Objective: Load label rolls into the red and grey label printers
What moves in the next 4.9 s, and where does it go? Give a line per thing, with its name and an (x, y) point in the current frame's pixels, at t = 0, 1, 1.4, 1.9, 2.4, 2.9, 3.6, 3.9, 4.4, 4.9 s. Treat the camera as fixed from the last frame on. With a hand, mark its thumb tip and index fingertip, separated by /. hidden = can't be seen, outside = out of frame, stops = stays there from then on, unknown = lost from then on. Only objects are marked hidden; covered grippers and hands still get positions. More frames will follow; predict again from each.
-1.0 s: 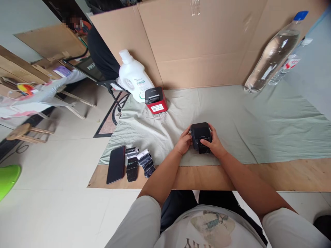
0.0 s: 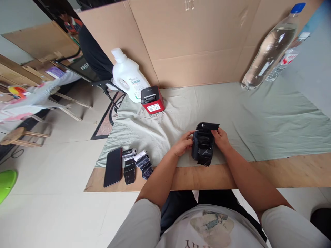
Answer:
label roll with black strip: (205, 148) (204, 149) (207, 153) (158, 166) stops
white label roll with dark patterned strip: (141, 158) (141, 158) (141, 158) (142, 157) (143, 157) (137, 154) (144, 154) (182, 152) (204, 145) (203, 145)
left hand: (194, 143)/(198, 133) (200, 146)/(201, 144) (202, 146)/(202, 141) (159, 153)/(161, 147) (138, 158)/(146, 150) (133, 155)/(136, 145) (143, 156)/(144, 148) (179, 152)/(183, 142) (198, 146)/(203, 143) (200, 145)/(203, 145)

